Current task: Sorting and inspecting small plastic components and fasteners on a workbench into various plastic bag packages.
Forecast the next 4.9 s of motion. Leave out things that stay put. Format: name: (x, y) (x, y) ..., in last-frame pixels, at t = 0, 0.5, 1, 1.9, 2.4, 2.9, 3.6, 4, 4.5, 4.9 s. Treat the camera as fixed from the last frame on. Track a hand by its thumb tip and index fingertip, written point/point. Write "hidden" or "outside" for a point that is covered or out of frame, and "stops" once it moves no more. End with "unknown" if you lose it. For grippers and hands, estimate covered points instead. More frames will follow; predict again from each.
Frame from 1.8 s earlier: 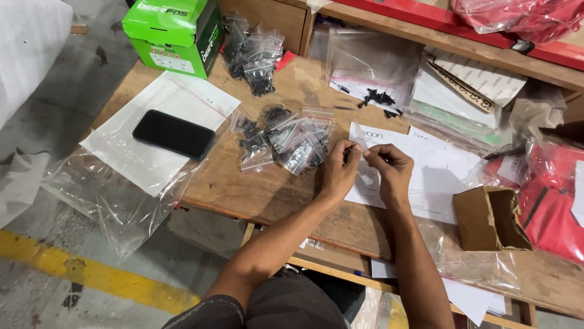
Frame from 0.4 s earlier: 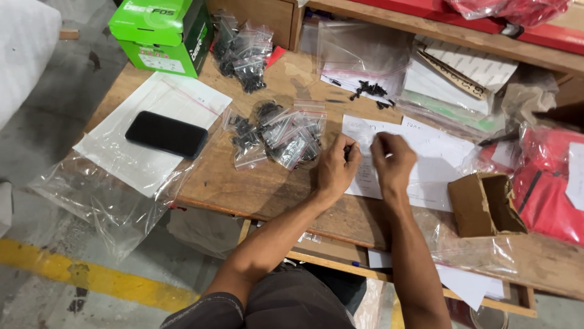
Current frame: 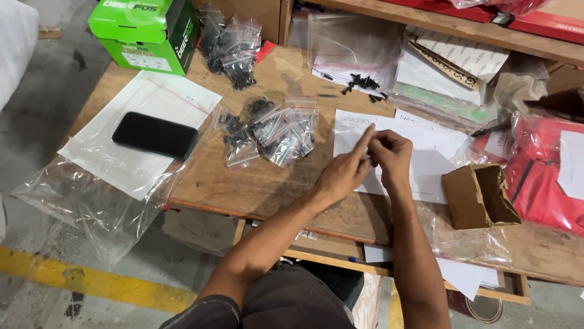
small clear zip bag: (370, 154) (366, 156) (356, 148) (385, 131) (357, 134) (347, 138) (351, 138) (369, 137) stops
handful of small black screws: hidden hidden hidden hidden hidden hidden hidden (415, 142) (404, 122) (396, 120)
left hand: (367, 161)/(361, 124) (365, 170)/(364, 126) (363, 150)/(352, 127) (392, 144)/(380, 119) (374, 141)/(359, 112) (364, 144)/(349, 122) (367, 147)/(350, 123) (381, 146)/(367, 125) stops
right hand: (373, 137)/(371, 139) (369, 143)/(369, 151) (389, 127)/(380, 126) (358, 139)/(351, 139) (353, 154)/(354, 145) (359, 143)/(349, 140) (362, 143)/(355, 137) (428, 122)/(421, 123) (416, 97)/(408, 97) (409, 93)/(399, 95)

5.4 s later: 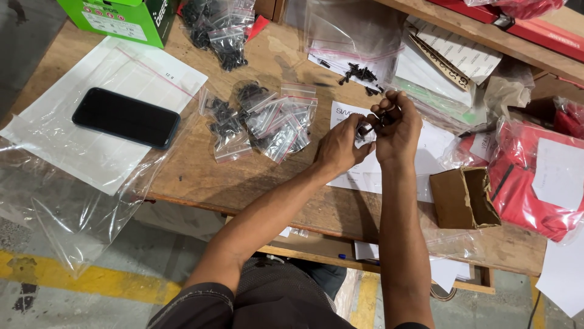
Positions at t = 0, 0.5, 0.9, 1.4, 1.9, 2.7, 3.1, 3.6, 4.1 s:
small clear zip bag: (365, 133) (363, 134) (364, 133) (353, 119) (346, 117) (359, 119) (358, 132) (357, 133) (355, 136)
handful of small black screws: (385, 119) (365, 131) (361, 136) (349, 125) (342, 123) hidden hidden hidden hidden
left hand: (374, 145)/(364, 122) (370, 146)/(361, 124) (373, 144)/(361, 121) (371, 127)/(357, 109) (362, 124)/(346, 93) (361, 136)/(361, 95) (371, 137)/(361, 123) (370, 140)/(362, 123) (369, 143)/(361, 126)
right hand: (405, 94)/(392, 96) (404, 96)/(385, 97) (416, 96)/(387, 88) (376, 147)/(373, 138) (364, 153)/(357, 142) (363, 127)/(364, 120) (455, 148)/(455, 137) (464, 192)/(453, 180) (500, 175)/(502, 163)

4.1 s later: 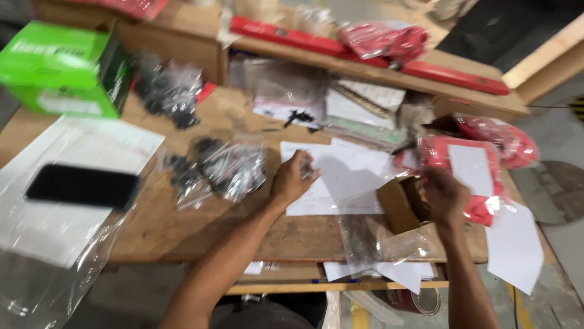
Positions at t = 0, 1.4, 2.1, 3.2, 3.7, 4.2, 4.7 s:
thin black hex key: hidden (310, 166) (322, 169) (316, 174) (312, 176) stops
left hand: (320, 173)/(310, 160) (323, 172)/(313, 157) (320, 168)/(316, 155) (312, 162)/(308, 155) stops
right hand: (430, 179)/(428, 169) (318, 163)/(310, 154) (333, 166)/(330, 161) (329, 174)/(329, 177) (320, 171)/(320, 168) stops

